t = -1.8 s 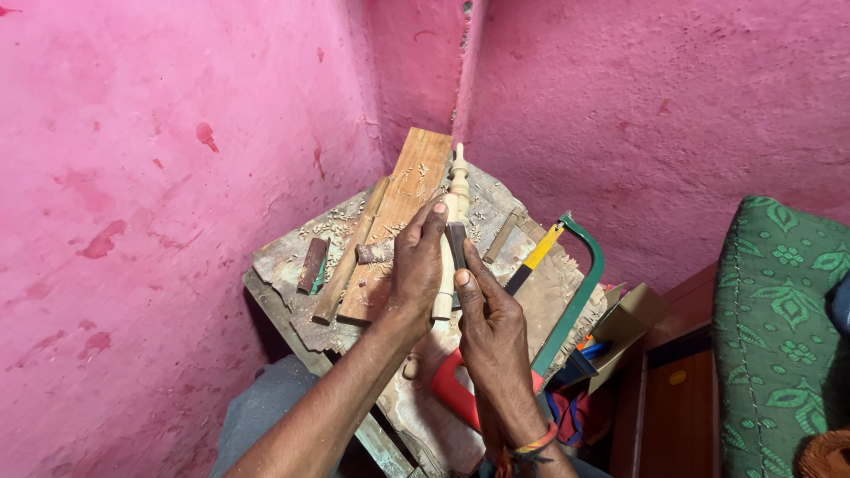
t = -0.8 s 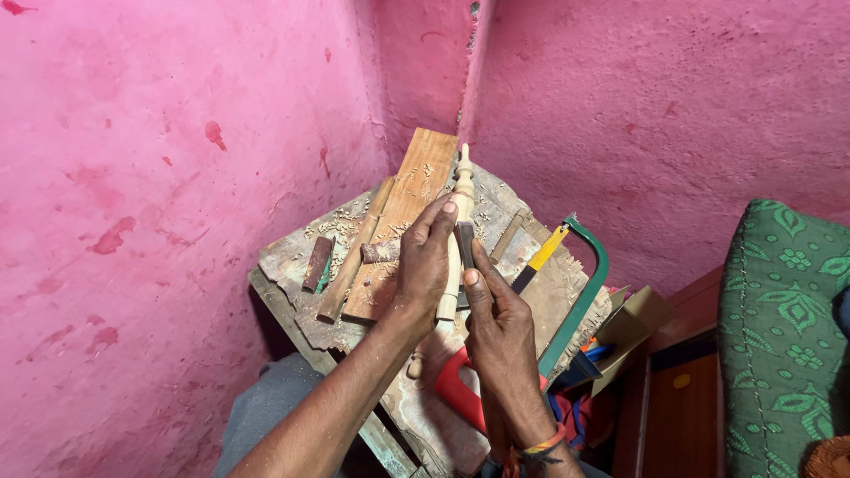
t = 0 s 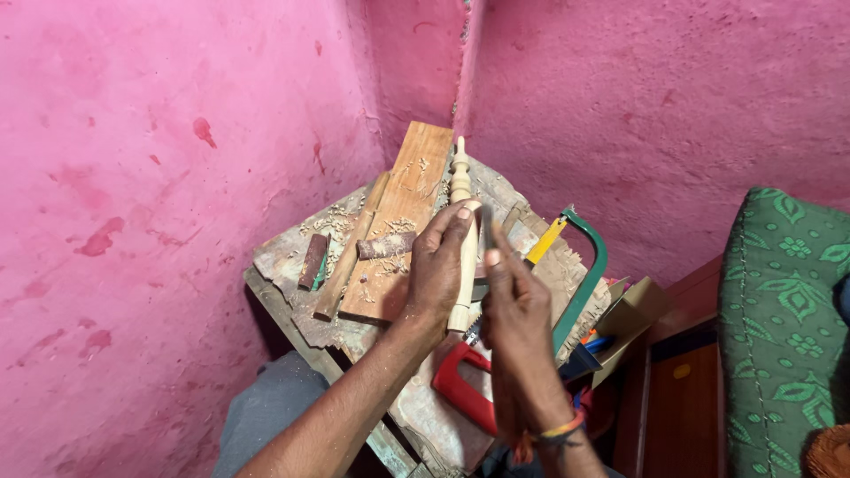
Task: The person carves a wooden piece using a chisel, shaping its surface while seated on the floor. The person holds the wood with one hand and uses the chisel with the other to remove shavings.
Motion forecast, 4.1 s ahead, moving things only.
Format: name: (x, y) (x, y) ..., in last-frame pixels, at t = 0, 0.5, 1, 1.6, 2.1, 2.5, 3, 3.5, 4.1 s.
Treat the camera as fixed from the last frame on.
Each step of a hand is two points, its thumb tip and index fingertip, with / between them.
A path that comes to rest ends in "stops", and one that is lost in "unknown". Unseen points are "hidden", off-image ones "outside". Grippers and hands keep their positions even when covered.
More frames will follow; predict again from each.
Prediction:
pale cylindrical wooden dowel: (466, 267) (459, 263) (472, 285) (432, 243) (409, 229) (407, 228) (407, 230) (423, 245) (410, 232)
steel chisel with wooden handle: (498, 325) (488, 333) (496, 342) (488, 339) (451, 350) (448, 352) (450, 349) (545, 314) (451, 349)
left hand: (461, 216)/(477, 208) (459, 210)/(471, 203) (485, 239)/(503, 236) (421, 185)/(451, 201) (393, 173)/(408, 170) (391, 174)/(409, 170) (390, 174)/(405, 169) (415, 191)/(433, 189) (397, 173)/(414, 172)
right hand: (494, 254)/(495, 227) (474, 269)/(483, 239) (502, 250)/(497, 234) (478, 273)/(480, 240) (425, 299)/(434, 267) (422, 298)/(427, 261) (428, 297)/(433, 263) (561, 243)/(567, 215) (430, 291)/(433, 258)

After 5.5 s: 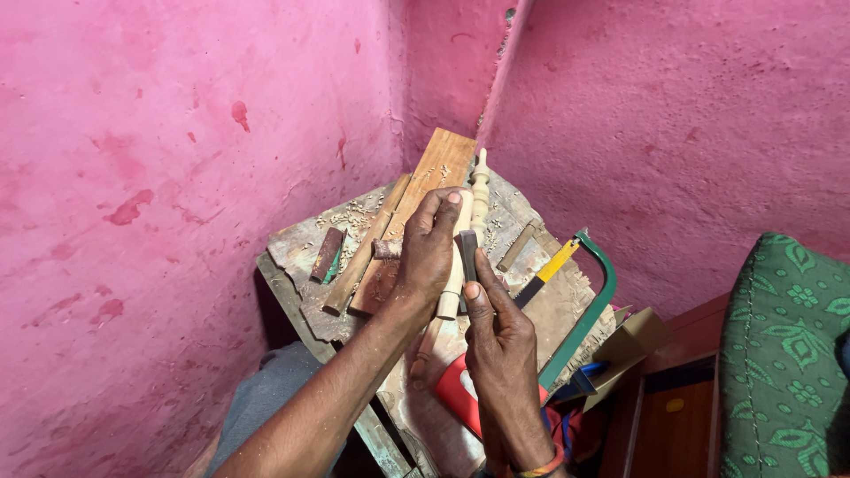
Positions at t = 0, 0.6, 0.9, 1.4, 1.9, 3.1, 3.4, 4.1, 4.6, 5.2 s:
pale cylindrical wooden dowel: (456, 255) (488, 274) (484, 237) (558, 286) (498, 248) (437, 210) (445, 211) (438, 217) (427, 212) (440, 210)
steel chisel with wooden handle: (483, 352) (511, 340) (537, 335) (574, 325) (528, 333) (464, 362) (470, 355) (466, 356) (465, 357) (494, 355)
left hand: (452, 196)/(468, 199) (492, 223)/(504, 226) (458, 194)/(451, 192) (542, 299)/(553, 266) (490, 231)/(518, 234) (426, 204)/(447, 159) (431, 207)/(449, 156) (429, 180)/(443, 164) (419, 173)/(428, 153) (431, 172)/(423, 159)
right hand: (469, 290)/(479, 256) (519, 273)/(528, 242) (569, 269)/(549, 268) (602, 266)/(587, 261) (541, 271)/(553, 235) (440, 308)/(449, 266) (453, 307)/(462, 262) (448, 307)/(458, 266) (441, 310)/(450, 273) (498, 290)/(506, 253)

